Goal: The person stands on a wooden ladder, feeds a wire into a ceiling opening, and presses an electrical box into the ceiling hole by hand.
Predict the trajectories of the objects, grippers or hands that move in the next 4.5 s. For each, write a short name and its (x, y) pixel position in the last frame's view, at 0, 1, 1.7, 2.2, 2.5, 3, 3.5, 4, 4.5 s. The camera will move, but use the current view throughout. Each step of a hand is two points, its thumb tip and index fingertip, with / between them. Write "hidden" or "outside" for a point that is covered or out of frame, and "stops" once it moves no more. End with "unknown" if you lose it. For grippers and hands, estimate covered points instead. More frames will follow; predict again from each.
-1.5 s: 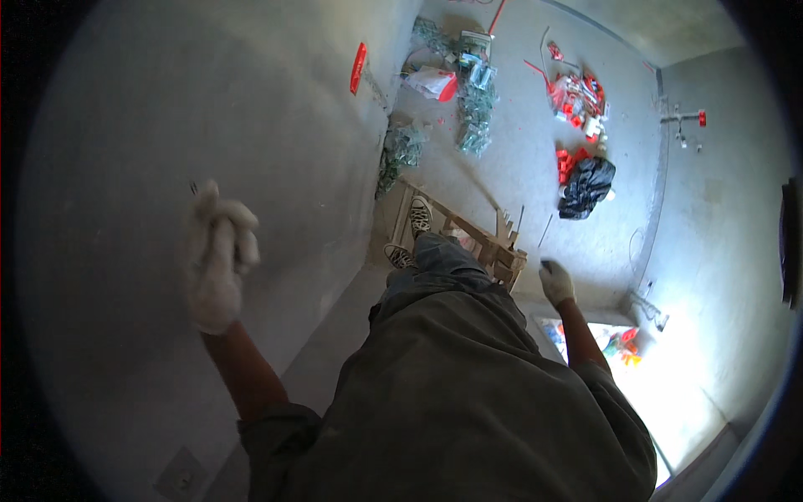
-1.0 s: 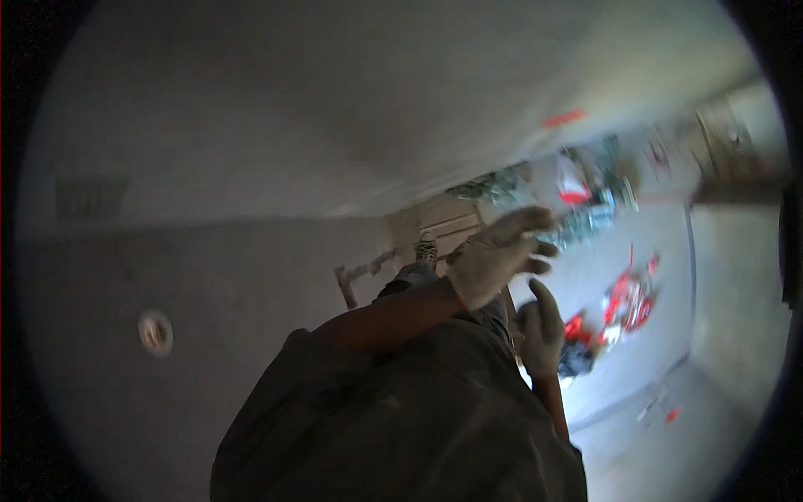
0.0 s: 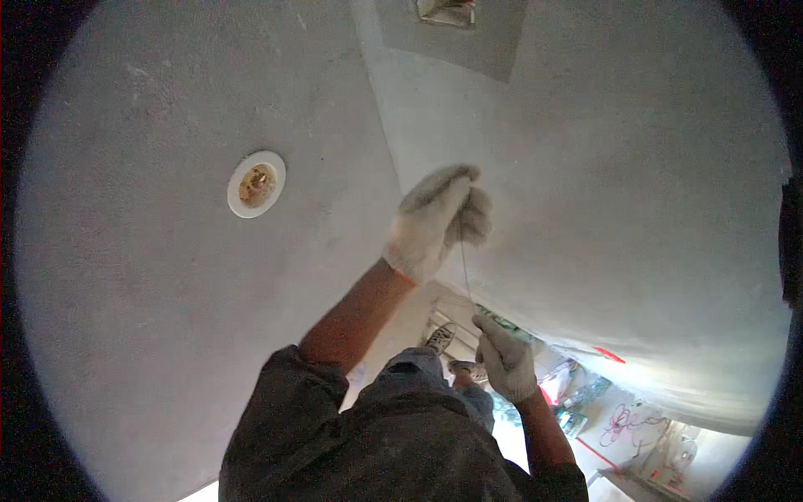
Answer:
thin dark wire: (465, 270) (498, 132) (522, 108) (486, 127) (448, 126) (442, 108) (444, 105) (408, 109) (383, 96)
left hand: (462, 190)/(477, 181) (476, 1)/(484, 7) (494, 34)/(501, 27) (502, 36)/(505, 30) (491, 34)/(498, 42) (462, 15)/(472, 19) (463, 7)/(464, 5) (463, 20)/(468, 30) (417, 12)/(405, 7)
right hand: (485, 342)/(481, 322) (512, 259)/(509, 216) (512, 242)/(516, 205) (489, 208)/(488, 187) (440, 204)/(429, 186) (448, 190)/(426, 176) (464, 197)/(439, 180) (413, 184)/(400, 169) (398, 174)/(383, 144)

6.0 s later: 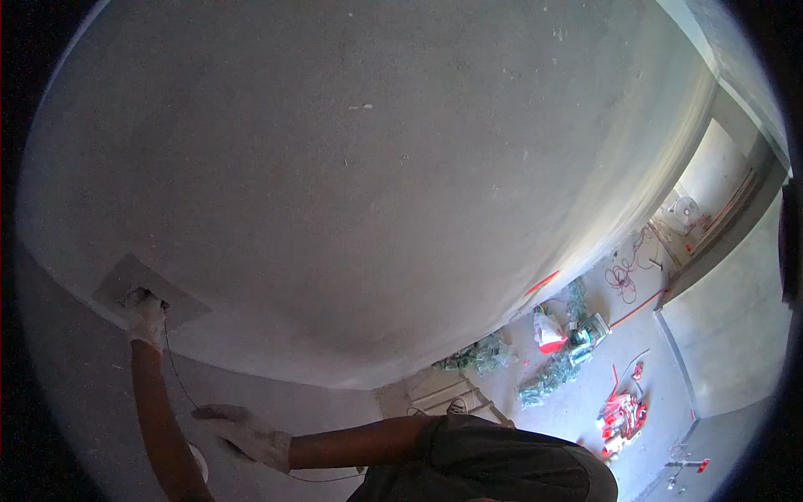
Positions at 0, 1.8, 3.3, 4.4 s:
thin dark wire: (177, 376) (181, 336) (260, 415) (265, 401)
left hand: (157, 286)/(156, 282) (171, 289)/(170, 280) (172, 276)/(180, 273) (156, 283)/(156, 270)
right hand: (210, 415)/(200, 409) (183, 362)/(184, 347) (197, 352)/(195, 336) (188, 337)/(185, 337)

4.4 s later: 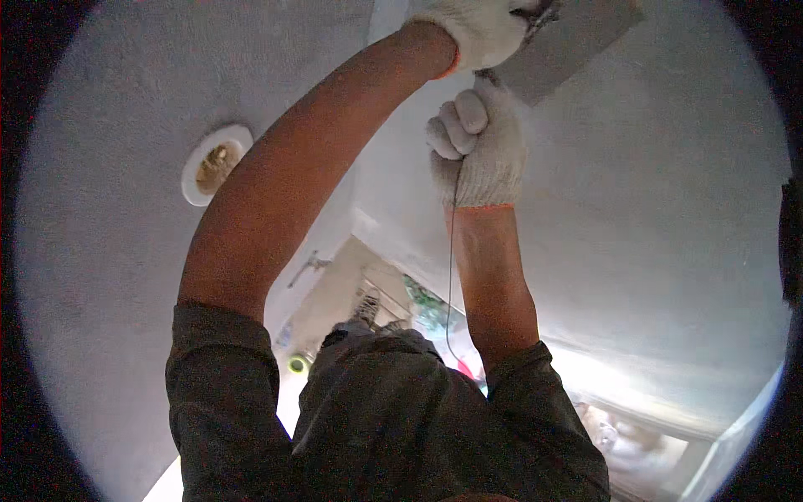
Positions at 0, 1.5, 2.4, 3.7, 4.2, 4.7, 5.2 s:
thin dark wire: (452, 232) (365, 86) (389, 237) (393, 207) (390, 196) (460, 170) (426, 159)
left hand: (508, 6)/outside (296, 150)/(313, 121) (440, 98)/(450, 79) (466, 99)/(472, 103) (451, 64)/(449, 75) (482, 93)/(486, 106) (450, 78)/(446, 89)
right hand: (480, 84)/(476, 80) (478, 42)/(479, 8) (435, 192)/(440, 145) (378, 250)/(364, 233) (381, 263)/(376, 241) (437, 223)/(427, 221) (445, 199)/(434, 191)

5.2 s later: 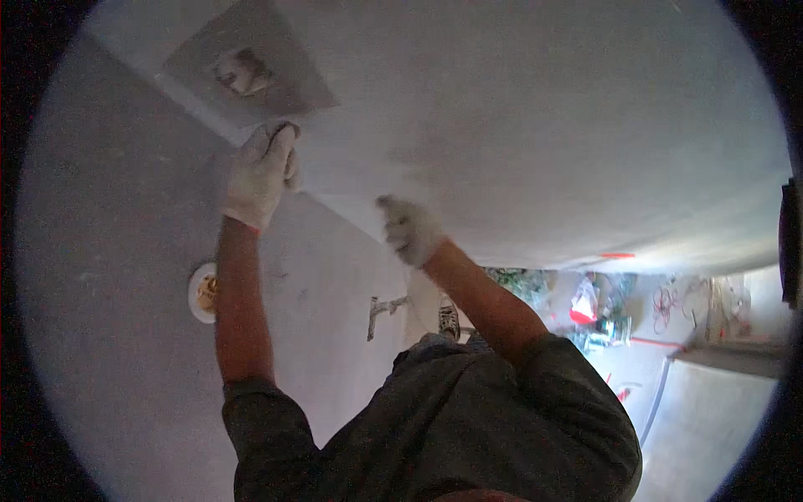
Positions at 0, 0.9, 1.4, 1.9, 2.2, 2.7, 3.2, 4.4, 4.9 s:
thin dark wire: (339, 192) (310, 235) (294, 240) (331, 237) (328, 249) (354, 223) (353, 248) (345, 227) (358, 219)
left hand: (288, 131)/(298, 137) (310, 141)/(321, 146) (277, 129)/(290, 124) (285, 127)/(295, 119) (289, 144)/(302, 132) (292, 102)/(303, 88) (302, 122)/(307, 112) (283, 103)/(298, 94) (324, 115)/(322, 107)
right hand: (391, 204)/(380, 205) (346, 267)/(341, 261) (327, 277)/(316, 271) (361, 271)/(351, 264) (365, 283)/(355, 276) (394, 275)/(387, 264) (387, 273)/(381, 264) (393, 278)/(386, 280) (387, 260)/(378, 255)

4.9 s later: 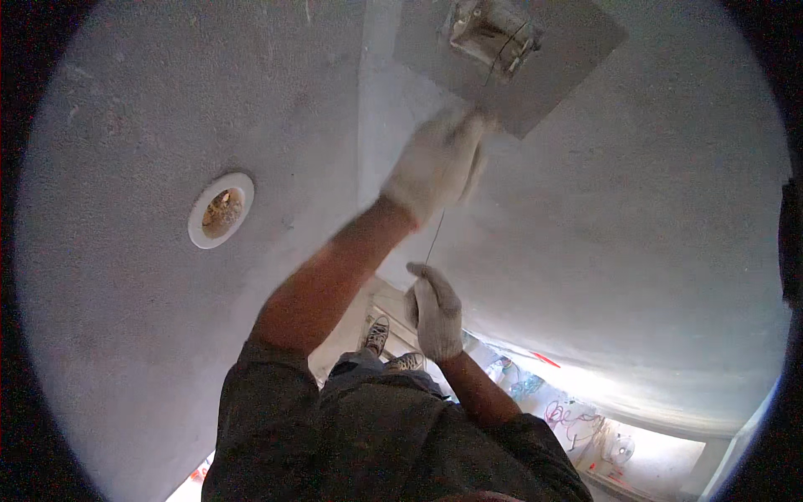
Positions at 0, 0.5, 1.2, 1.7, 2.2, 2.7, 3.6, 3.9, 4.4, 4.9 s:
thin dark wire: (435, 236) (406, 254) (436, 115) (393, 260) (422, 262) (432, 125) (438, 107) (445, 76) (463, 86) (470, 58)
left hand: (488, 132)/(487, 121) (459, 140)/(463, 139) (420, 140)/(426, 125) (444, 133)/(447, 119) (446, 147)/(445, 129) (432, 155)/(433, 146) (430, 149)/(433, 148) (419, 123)/(414, 108) (440, 123)/(443, 109) (444, 87)/(447, 77)
right hand: (424, 282)/(413, 270) (409, 297)/(401, 286) (739, 202)/(757, 185) (729, 200)/(744, 183) (726, 202)/(742, 183) (726, 202)/(739, 186) (722, 201)/(735, 182) (726, 204)/(736, 186) stops

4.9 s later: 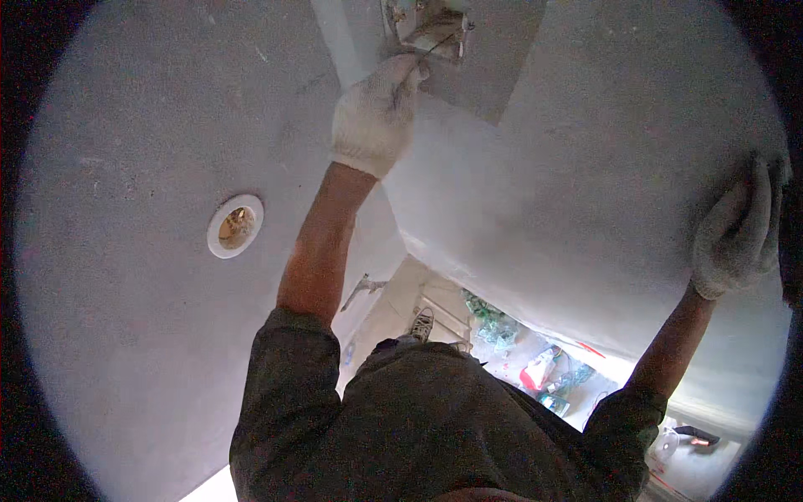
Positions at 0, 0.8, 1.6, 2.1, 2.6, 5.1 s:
thin dark wire: (429, 53) (440, 50) (389, 212) (404, 233) hidden (408, 216)
left hand: (408, 88)/(413, 76) (417, 88)/(415, 78) (416, 104)/(416, 91) (428, 112)/(426, 103) (362, 100)/(367, 93) (425, 81)/(427, 80)
right hand: (751, 180)/(762, 157) (748, 179)/(758, 156) (753, 187)/(762, 163) (756, 192)/(766, 168) (744, 152)/(758, 153) unknown

